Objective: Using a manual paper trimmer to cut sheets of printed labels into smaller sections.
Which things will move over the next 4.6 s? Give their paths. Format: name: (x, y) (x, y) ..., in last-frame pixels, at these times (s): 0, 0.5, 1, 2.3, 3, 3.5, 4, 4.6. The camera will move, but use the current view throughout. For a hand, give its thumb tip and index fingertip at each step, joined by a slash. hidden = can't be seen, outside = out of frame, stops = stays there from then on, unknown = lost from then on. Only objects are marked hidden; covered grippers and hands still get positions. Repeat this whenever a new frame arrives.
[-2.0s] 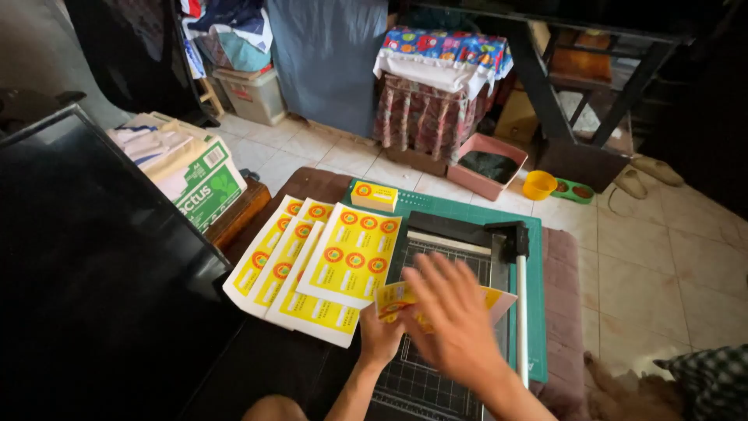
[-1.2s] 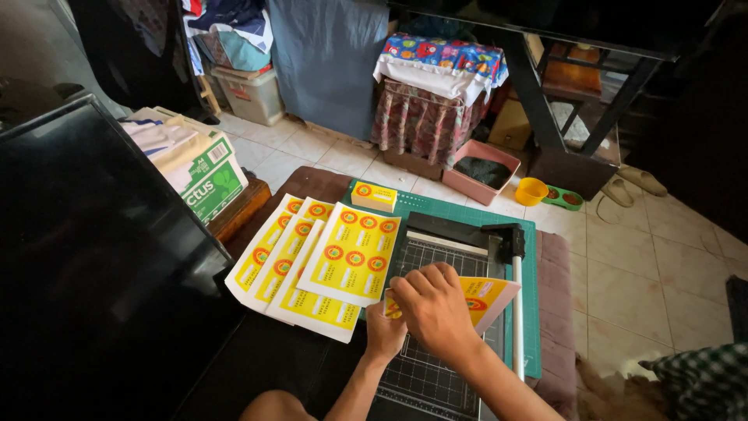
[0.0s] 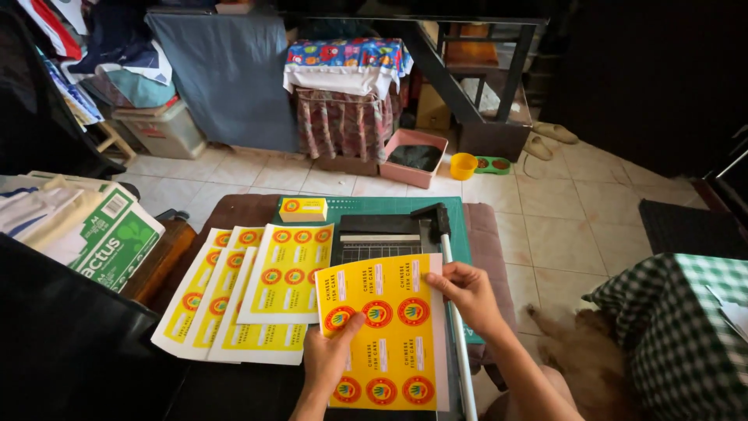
stack of yellow label sheets: (380, 331) (378, 314) (376, 294) (375, 289) (383, 280) (396, 283) (401, 285) (403, 284)
black sliding cutter head of the paper trimmer: (441, 220) (441, 220) (439, 216) (464, 366) (462, 361) (462, 360) (464, 369) (464, 369)
left hand: (363, 318)/(361, 323) (370, 308)/(349, 299) (370, 289)/(361, 289) (367, 285)/(354, 290) (374, 274)/(362, 277) (389, 277)/(376, 279) (399, 279)/(384, 283) (401, 276)/(389, 283)
right hand: (433, 279)/(432, 286) (405, 305)/(412, 309) (432, 223)/(448, 230) (429, 351)/(452, 293) (430, 351)/(455, 339) (431, 349)/(452, 332) (442, 278)/(437, 281) (436, 256)/(433, 260)

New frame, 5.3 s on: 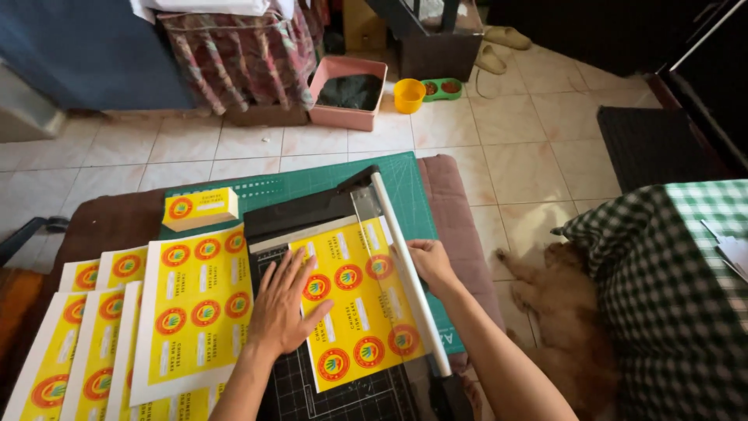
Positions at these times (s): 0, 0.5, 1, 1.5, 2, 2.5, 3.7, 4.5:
right hand: (391, 245)/(394, 255) (392, 245)/(393, 255) (393, 246)/(394, 255) (393, 246)/(392, 254) (392, 245)/(392, 255) (412, 283)/(408, 276) (434, 339)/(426, 332) (433, 333)/(429, 336)

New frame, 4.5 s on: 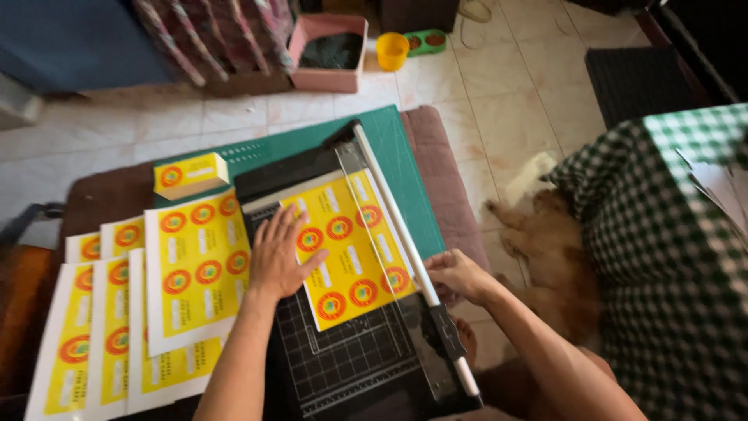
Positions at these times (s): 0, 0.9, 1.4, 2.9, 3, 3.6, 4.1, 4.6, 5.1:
stack of yellow label sheets: (349, 246) (352, 249) (357, 256) (362, 262) (363, 260) (356, 252) (353, 262) (355, 268) (355, 251)
black sliding cutter head of the paper trimmer: (444, 332) (442, 329) (430, 295) (380, 188) (379, 187) (383, 189) (382, 185) (350, 132) (356, 140)
left hand: (329, 253)/(305, 215) (371, 226)/(354, 177) (381, 223)/(364, 185) (372, 216)/(361, 189) (371, 209)/(359, 186) (360, 194)/(356, 188) (361, 183)/(326, 133) (354, 188)/(328, 138) (327, 235)/(296, 207)
right hand: (422, 274)/(419, 277) (428, 341)/(451, 305) (418, 299)/(440, 296) (369, 195)/(390, 195) (363, 195)/(385, 196) (373, 197)/(392, 195) (370, 191)/(390, 195) (343, 137)/(360, 136) (422, 228)/(409, 207)

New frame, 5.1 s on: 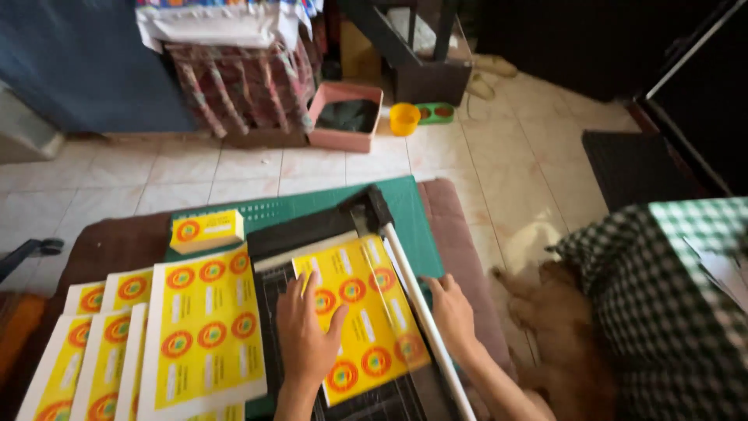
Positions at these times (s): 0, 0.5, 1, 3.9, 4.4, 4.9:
stack of yellow label sheets: (361, 313) (356, 311) (348, 309) (320, 270) (320, 270) (294, 345)
bunch of white paper offcut strips: hidden (435, 281) (451, 294) (447, 280) (471, 265) hidden
left hand: (345, 305)/(316, 274) (343, 350)/(312, 326) (340, 358)/(310, 328) unknown
right hand: (436, 298)/(424, 276) (459, 305)/(455, 299) (463, 330)/(461, 320) (447, 300)/(458, 300) (482, 275)/(480, 270) (698, 281)/(701, 264)

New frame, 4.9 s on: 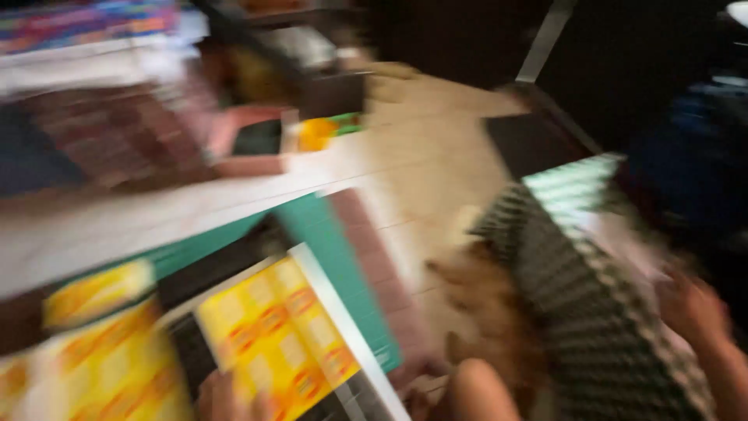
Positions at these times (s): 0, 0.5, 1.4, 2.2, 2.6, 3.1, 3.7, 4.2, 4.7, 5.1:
stack of yellow label sheets: (278, 339) (338, 295) (293, 337) (318, 309) (314, 322) (315, 321) (316, 287) (330, 297) (321, 315) (315, 311)
black sliding cutter head of the paper trimmer: (277, 232) (277, 232) (277, 232) (277, 232) (328, 214) (374, 372) outside outside (398, 379) (399, 381)
left hand: (267, 394)/(260, 394) (300, 340)/(272, 315) (214, 356)/(233, 347) (268, 332)/(255, 315) (271, 333)/(256, 319) (272, 333)/(257, 325) (261, 343)/(240, 314) (266, 358)/(253, 340) (288, 345)/(274, 352) (290, 339)/(275, 342)
right hand: (658, 286)/(662, 270) (353, 357)/(350, 334) (263, 315)/(272, 321) (331, 319)/(339, 303) (343, 206)/(360, 213) (398, 359)/(423, 365) (321, 302)/(328, 290) (325, 338)/(325, 324) (369, 356)/(391, 285) (369, 364)/(377, 292)

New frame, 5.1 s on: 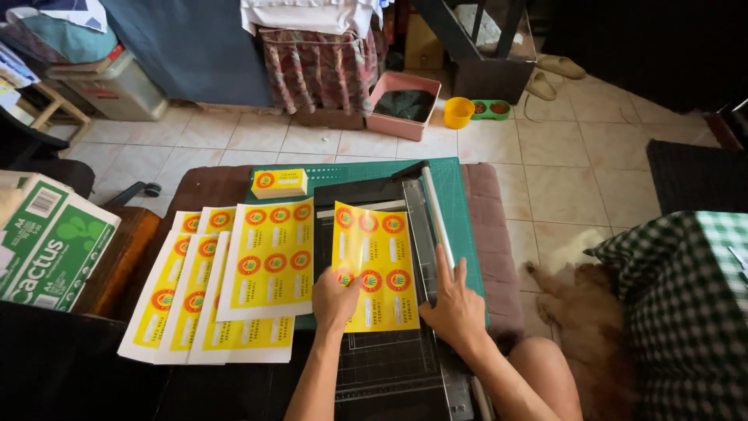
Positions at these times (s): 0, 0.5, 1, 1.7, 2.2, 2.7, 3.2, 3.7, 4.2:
stack of yellow label sheets: (373, 269) (382, 266) (389, 265) (400, 264) stops
black sliding cutter head of the paper trimmer: (456, 316) (468, 333) (469, 343) (469, 349) stops
left hand: (362, 277)/(350, 278) (372, 279)/(358, 280) (383, 277)/(367, 280) (397, 273)/(385, 278) (395, 245)/(362, 226) (386, 249)/(362, 228) stops
right hand: (428, 305)/(440, 246) (437, 318)/(460, 260) (431, 344)/(458, 270) (443, 257)/(444, 257) (428, 233)/(428, 232) stops

